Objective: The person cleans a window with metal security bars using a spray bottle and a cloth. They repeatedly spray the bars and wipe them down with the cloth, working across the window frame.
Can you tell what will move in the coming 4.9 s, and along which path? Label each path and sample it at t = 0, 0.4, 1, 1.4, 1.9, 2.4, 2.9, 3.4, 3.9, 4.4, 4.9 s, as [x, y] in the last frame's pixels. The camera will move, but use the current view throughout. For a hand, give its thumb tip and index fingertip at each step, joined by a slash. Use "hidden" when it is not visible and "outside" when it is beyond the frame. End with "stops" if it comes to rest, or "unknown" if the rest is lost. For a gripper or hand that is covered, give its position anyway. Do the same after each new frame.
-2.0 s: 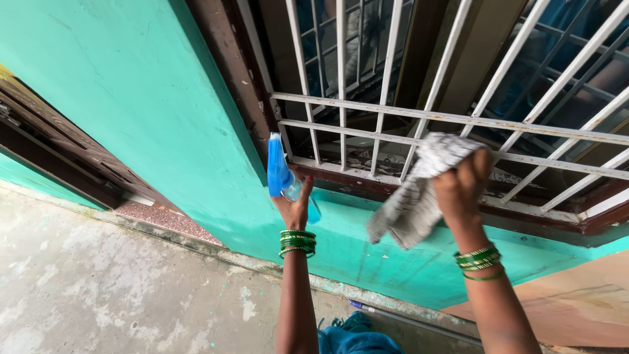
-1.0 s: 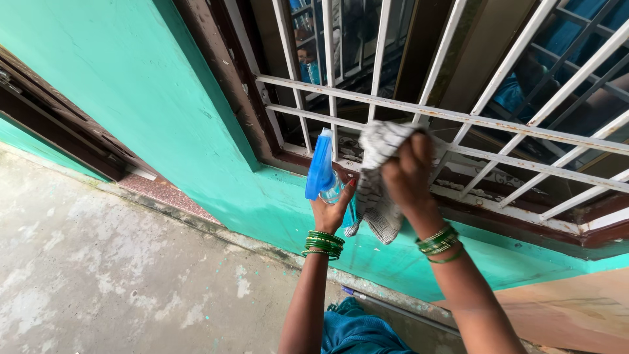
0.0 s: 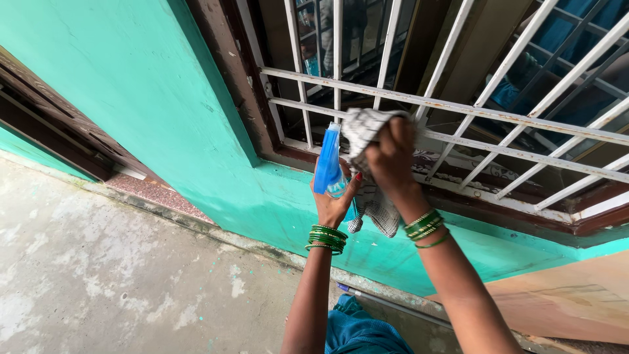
white checked cloth: [370, 148] [426, 175] [366, 144] [412, 172] [359, 143] [408, 171] [341, 125] [402, 168] [366, 143] [371, 157] [403, 173]
right hand: [358, 138]/[368, 140] [430, 143]/[442, 145] [358, 133]/[367, 134] [424, 137]/[435, 142] [368, 138]/[369, 136] [420, 142]/[423, 135] [343, 138]/[346, 128] [396, 151]/[407, 143] [353, 136]/[359, 123] [365, 144]/[368, 137] [401, 139]/[414, 139]

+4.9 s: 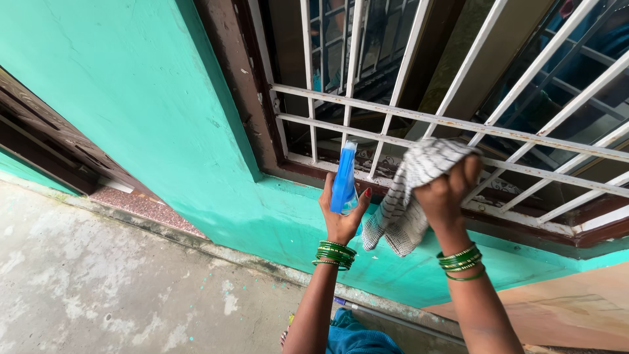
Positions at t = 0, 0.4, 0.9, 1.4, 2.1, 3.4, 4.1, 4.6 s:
white checked cloth: [413, 187] [362, 143] [430, 192] [397, 154] [500, 184] [497, 185] [410, 159] [536, 194]
left hand: [370, 190]/[349, 183] [368, 189]/[349, 183] [370, 190]/[351, 185] [367, 193]/[351, 187] [374, 192]/[359, 185] [370, 199]/[350, 191] [370, 196]/[353, 187] [362, 187]/[334, 172]
right hand: [410, 153]/[423, 154] [356, 153]/[362, 149] [439, 164]/[447, 157] [392, 128]/[396, 119] [521, 150]/[538, 143] [519, 157]/[532, 145] [419, 131]/[428, 133] [562, 154]/[575, 152]

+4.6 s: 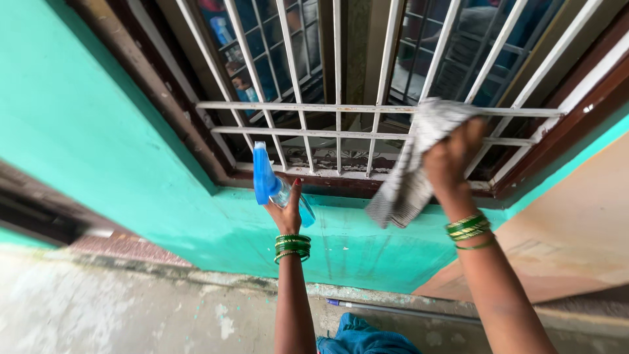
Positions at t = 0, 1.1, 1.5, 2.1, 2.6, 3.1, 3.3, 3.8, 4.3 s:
blue spray bottle: [274, 187] [349, 200] [350, 199] [371, 206] [324, 194] [263, 189] [252, 187] [255, 193] [261, 195]
white checked cloth: [418, 155] [465, 157] [486, 158] [460, 160] [417, 158] [326, 158] [298, 157] [225, 133] [237, 133]
left hand: [298, 183]/[273, 176] [374, 197]/[360, 193] [376, 197]/[360, 188] [397, 202]/[378, 198] [341, 190]/[322, 189] [285, 185]/[269, 184] [274, 182]/[263, 181] [275, 189]/[264, 185] [281, 188]/[267, 186]
right hand: [427, 119]/[434, 115] [475, 132]/[480, 121] [506, 122]/[505, 128] [462, 129]/[462, 115] [415, 125]/[417, 114] [318, 126]/[320, 118] [286, 130]/[284, 126] [231, 129]/[240, 132] [248, 140]/[255, 140]

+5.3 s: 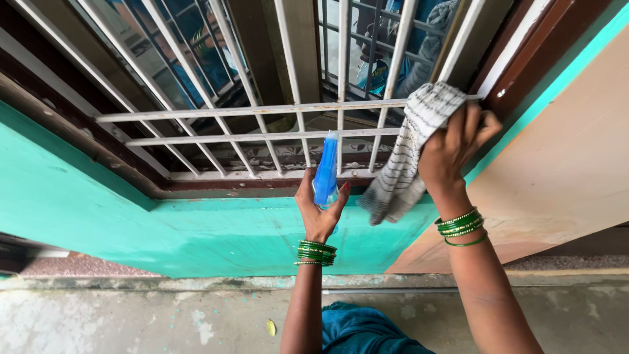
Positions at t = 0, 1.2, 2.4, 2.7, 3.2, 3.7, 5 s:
blue spray bottle: [326, 179] [323, 180] [327, 182] [329, 187] [327, 190] [297, 179] [277, 185]
white checked cloth: [413, 146] [416, 61] [368, 64] [364, 87] [391, 109] [332, 70] [316, 60]
left hand: [346, 184]/[327, 175] [349, 181]/[332, 174] [353, 180]/[335, 175] [354, 183]/[335, 179] [351, 185]/[332, 182] [317, 173]/[294, 173] [294, 181]/[273, 177]
right hand: [425, 115]/[426, 103] [429, 42]/[468, 9] [377, 46]/[407, 6] [368, 76]/[390, 39] [376, 110]/[406, 79] [350, 31]/outside [327, 43]/[337, 15]

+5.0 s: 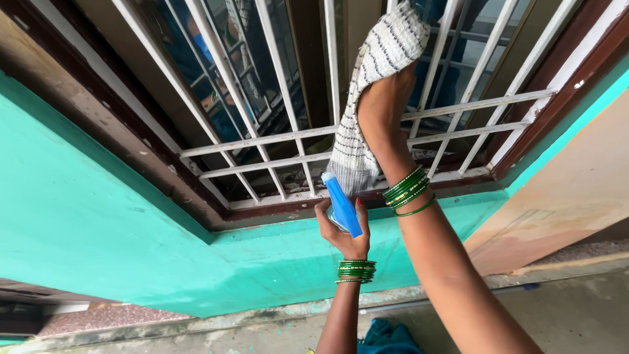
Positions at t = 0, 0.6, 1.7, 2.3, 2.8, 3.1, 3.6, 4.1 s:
blue spray bottle: [342, 207] [322, 219] [290, 211] [290, 211] [292, 213] [295, 217] [315, 221] [296, 223]
white checked cloth: [369, 84] [375, 122] [339, 115] [313, 131] [343, 134] [331, 122] [324, 118] [320, 146]
left hand: [359, 202]/[336, 200] [345, 215]/[323, 210] [311, 209]/[290, 207] [310, 210]/[291, 209] [316, 209]/[291, 211] [322, 214]/[294, 212] [328, 217]/[303, 212] [312, 217]/[292, 215]
right hand: [378, 67]/[390, 40] [368, 114]/[389, 91] [330, 124]/[347, 95] [321, 88]/[329, 59] [330, 144]/[338, 119] [330, 112]/[344, 85] [324, 112]/[329, 95] [301, 152]/[304, 128]

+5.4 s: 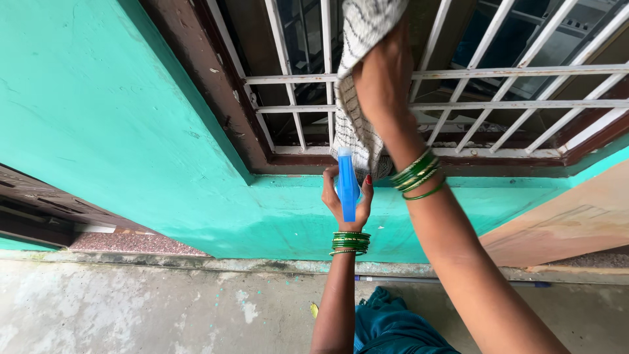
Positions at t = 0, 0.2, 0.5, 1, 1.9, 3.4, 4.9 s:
blue spray bottle: [347, 187] [348, 187] [346, 185] [307, 167] [290, 158] [281, 166] [286, 176]
white checked cloth: [354, 69] [358, 77] [358, 86] [343, 61] [333, 112] [362, 132] [486, 99]
left hand: [369, 175]/[344, 170] [368, 176]/[343, 169] [366, 175]/[342, 170] [330, 161]/[310, 160] [312, 154]/[289, 155] [306, 160]/[296, 160] [308, 166]/[299, 175]
right hand: [359, 56]/[370, 22] [357, 67]/[366, 40] [353, 75]/[363, 47] [331, 58]/[330, 33] [321, 114]/[329, 93] [381, 115]/[388, 95] [463, 106]/[480, 85]

